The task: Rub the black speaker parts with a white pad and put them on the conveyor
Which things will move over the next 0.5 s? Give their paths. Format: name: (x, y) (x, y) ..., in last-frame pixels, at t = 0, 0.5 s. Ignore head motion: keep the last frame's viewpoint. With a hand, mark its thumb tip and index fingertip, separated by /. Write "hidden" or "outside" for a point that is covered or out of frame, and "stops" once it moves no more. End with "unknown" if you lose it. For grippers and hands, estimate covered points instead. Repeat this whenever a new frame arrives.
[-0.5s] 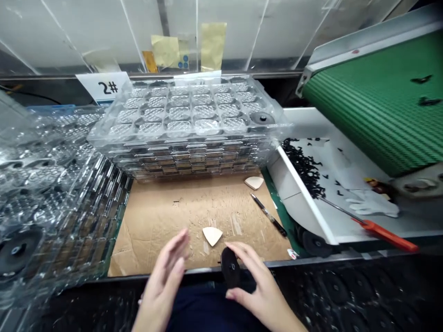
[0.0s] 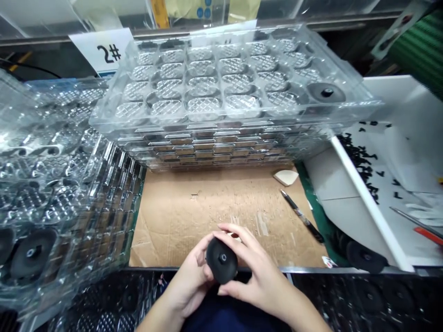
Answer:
black oval speaker part: (222, 259) (200, 255)
white triangular pad: (234, 237) (227, 244)
left hand: (212, 267)/(223, 231) (187, 265)/(198, 237)
right hand: (217, 294)/(214, 235) (232, 248)/(225, 239)

